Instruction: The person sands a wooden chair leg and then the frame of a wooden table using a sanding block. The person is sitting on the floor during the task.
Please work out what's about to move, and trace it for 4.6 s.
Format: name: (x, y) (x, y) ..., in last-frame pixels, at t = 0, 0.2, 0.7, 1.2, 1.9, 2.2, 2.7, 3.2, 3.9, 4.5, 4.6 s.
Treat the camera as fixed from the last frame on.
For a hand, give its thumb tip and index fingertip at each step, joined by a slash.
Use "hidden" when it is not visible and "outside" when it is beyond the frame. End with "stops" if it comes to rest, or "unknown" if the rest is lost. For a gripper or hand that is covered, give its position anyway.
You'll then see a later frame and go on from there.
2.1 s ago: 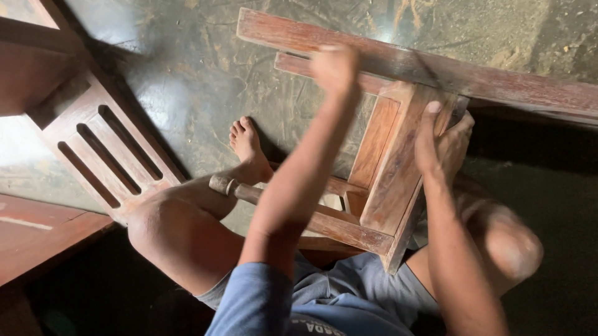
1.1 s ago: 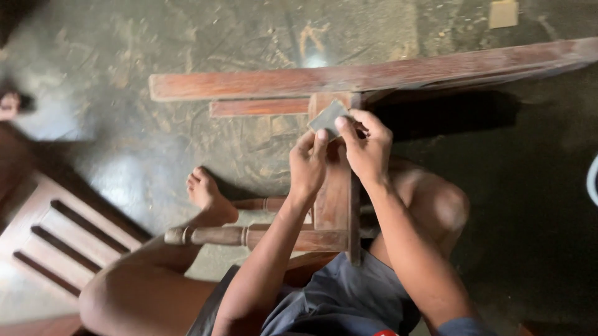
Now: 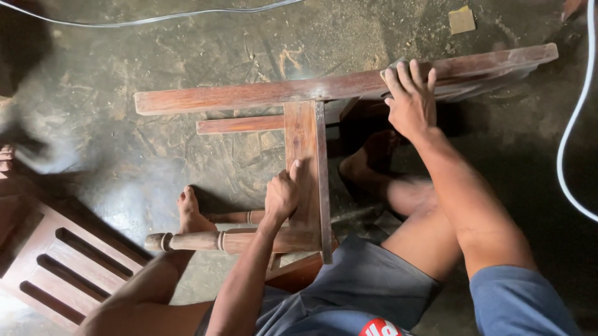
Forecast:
wooden chair with turned legs: (306, 138) (301, 141) (285, 138) (241, 149) (237, 148) (236, 151) (234, 147) (235, 147) (236, 147) (233, 148) (231, 148)
folded piece of sandpaper: (394, 73) (391, 74) (381, 105) (335, 122) (310, 123) (314, 123) (355, 126) (400, 126) (409, 126) (377, 134) (341, 126)
left hand: (298, 160)/(294, 184) (293, 163)/(289, 189) (268, 157)/(261, 177) (221, 171)/(218, 194) (255, 165)/(209, 142) (252, 162)/(209, 141) stops
right hand: (387, 100)/(387, 70) (380, 101)/(384, 76) (376, 112)/(380, 95) (331, 133)/(334, 117) (296, 151)/(305, 117) (291, 153)/(310, 110) (329, 163)/(347, 120) (370, 145)/(389, 115) (380, 141)/(406, 118) (363, 150)/(373, 123) (327, 150)/(332, 120)

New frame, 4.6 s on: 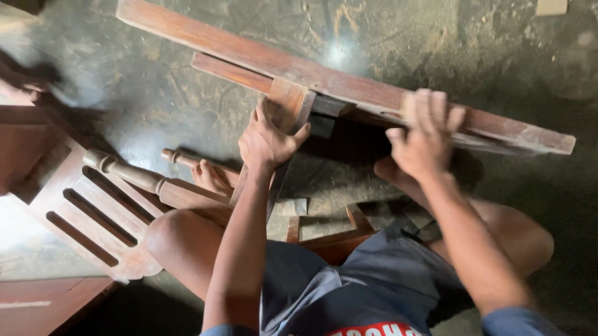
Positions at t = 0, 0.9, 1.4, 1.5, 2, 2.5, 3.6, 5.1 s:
folded piece of sandpaper: (413, 106) (323, 80) (331, 81) (332, 81) (332, 87) (330, 93) (328, 81) (294, 69)
right hand: (389, 130)/(406, 97) (308, 107)/(319, 73) (332, 98)/(324, 82) (334, 99)/(326, 84) (323, 115)/(334, 77) (325, 107)/(326, 81) (331, 95)/(326, 76) (306, 84)/(295, 67)

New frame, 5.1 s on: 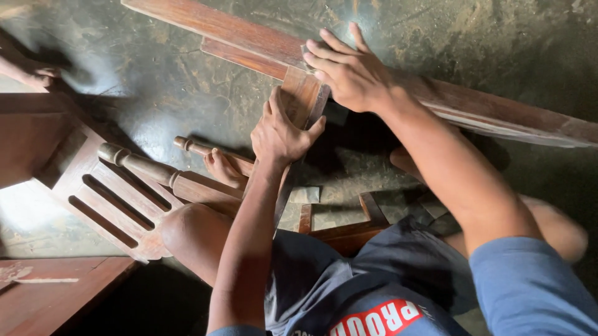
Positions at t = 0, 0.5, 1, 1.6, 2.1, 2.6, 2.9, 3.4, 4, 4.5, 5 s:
folded piece of sandpaper: (310, 56) (343, 65) (368, 78) (417, 89) (453, 101) (499, 106) outside (588, 117) (553, 108) outside (562, 124)
right hand: (323, 72)/(311, 53) (352, 85)/(345, 63) (369, 93)/(371, 71) (419, 102)/(421, 85) (456, 117)/(464, 98) (491, 128)/(503, 108) outside (558, 145)/(589, 120) (541, 142)/(552, 122) (570, 149)/outside (552, 146)/(577, 127)

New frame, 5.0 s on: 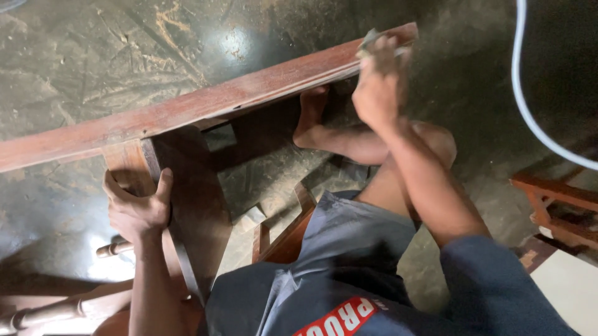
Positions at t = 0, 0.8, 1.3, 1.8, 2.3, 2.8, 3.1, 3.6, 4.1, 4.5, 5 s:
folded piece of sandpaper: (370, 43) (416, 26) (332, 75) (332, 71) (343, 71) (331, 78) (285, 96) (266, 102) (280, 98) (261, 101) (251, 106)
right hand: (375, 66)/(383, 37) (404, 62)/(408, 53) (339, 92)/(335, 69) (335, 87)/(322, 75) (346, 82)/(344, 66) (333, 86)/(335, 74) (292, 96)/(286, 85) (275, 99)/(271, 94) (289, 96)/(279, 90) (278, 103)/(266, 92) (266, 111)/(254, 95)

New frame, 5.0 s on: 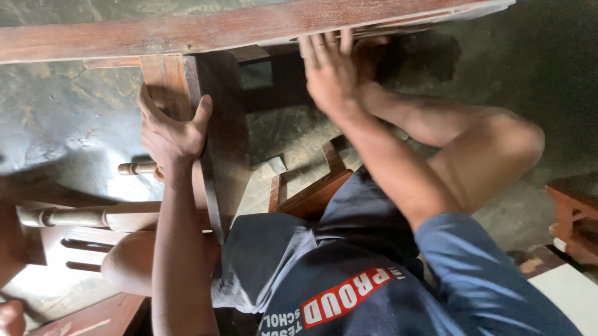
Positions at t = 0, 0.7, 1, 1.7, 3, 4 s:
folded piece of sandpaper: (306, 45) (396, 32) (309, 46) (424, 28) (300, 42) (295, 45)
right hand: (320, 55)/(314, 32) (409, 42)/(397, 18) (323, 55)/(318, 34) (426, 42)/(434, 15) (307, 58)/(298, 38) (315, 64)/(295, 37)

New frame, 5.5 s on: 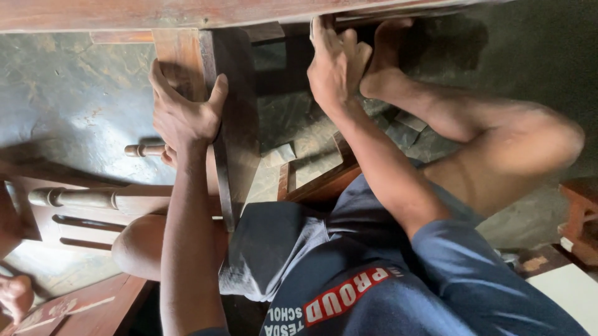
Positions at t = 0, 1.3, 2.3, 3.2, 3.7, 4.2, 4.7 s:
right hand: (323, 44)/(316, 19) (321, 29)/(300, 51) (311, 36)/(311, 28) (323, 37)/(318, 40) (311, 25)/(307, 48) (306, 24)/(308, 58) (306, 35)/(308, 53)

